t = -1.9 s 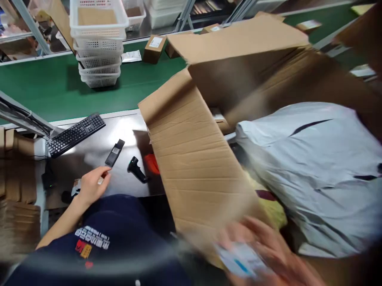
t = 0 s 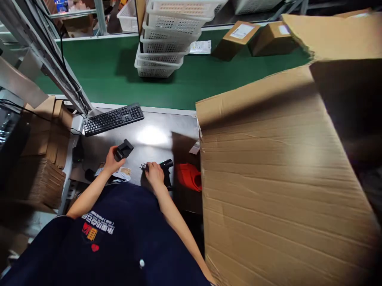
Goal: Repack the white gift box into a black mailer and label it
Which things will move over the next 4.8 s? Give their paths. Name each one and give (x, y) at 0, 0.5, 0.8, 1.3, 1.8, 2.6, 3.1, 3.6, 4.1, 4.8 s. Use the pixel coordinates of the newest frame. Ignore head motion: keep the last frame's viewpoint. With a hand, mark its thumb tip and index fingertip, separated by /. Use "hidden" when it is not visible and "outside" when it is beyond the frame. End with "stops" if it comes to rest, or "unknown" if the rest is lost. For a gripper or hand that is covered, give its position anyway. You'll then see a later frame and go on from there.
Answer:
flat black box with white label: (124, 150) (144, 164) (144, 168) (143, 172) (144, 179) (135, 167) (131, 163) (134, 161) (137, 156) hidden
small grey-white mailer with black lining: (116, 174) (116, 174) (116, 174) (116, 174) (116, 172) (130, 164) (130, 159) (133, 163) (133, 156) (134, 159)
left hand: (124, 158)/(119, 148) (141, 173)/(141, 158) (144, 178)/(145, 160) (145, 183)/(143, 164) (125, 182)/(128, 163) (120, 161)/(123, 157) unknown
right hand: (145, 169)/(145, 164) (150, 159)/(150, 155) (152, 163)/(151, 158) (148, 169)/(146, 163) (154, 174)/(157, 165) (137, 172)/(142, 160) (134, 169)/(137, 160) (139, 159)/(140, 154) (139, 149)/(137, 147) (145, 159)/(145, 152)

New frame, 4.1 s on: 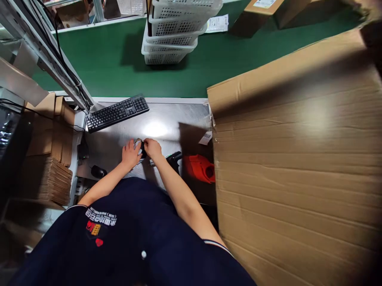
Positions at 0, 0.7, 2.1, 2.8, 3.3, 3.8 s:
right hand: (145, 143)/(143, 141) (152, 153)/(151, 146) (143, 148)/(147, 144) (144, 142)/(146, 138) (146, 141)/(149, 139) (145, 139)/(148, 137)

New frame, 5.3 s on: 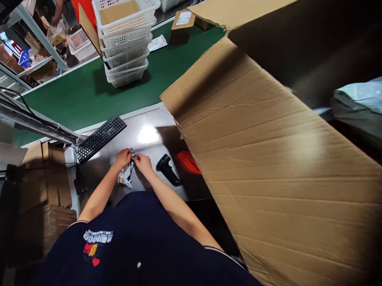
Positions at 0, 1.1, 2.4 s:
small grey-white mailer with black lining: (127, 170) (118, 171) (124, 173)
left hand: (129, 154)/(132, 154) (112, 155)/(110, 158) (114, 156)/(115, 159)
right hand: (135, 159)/(132, 157) (119, 162)/(118, 160) (117, 161)/(120, 163)

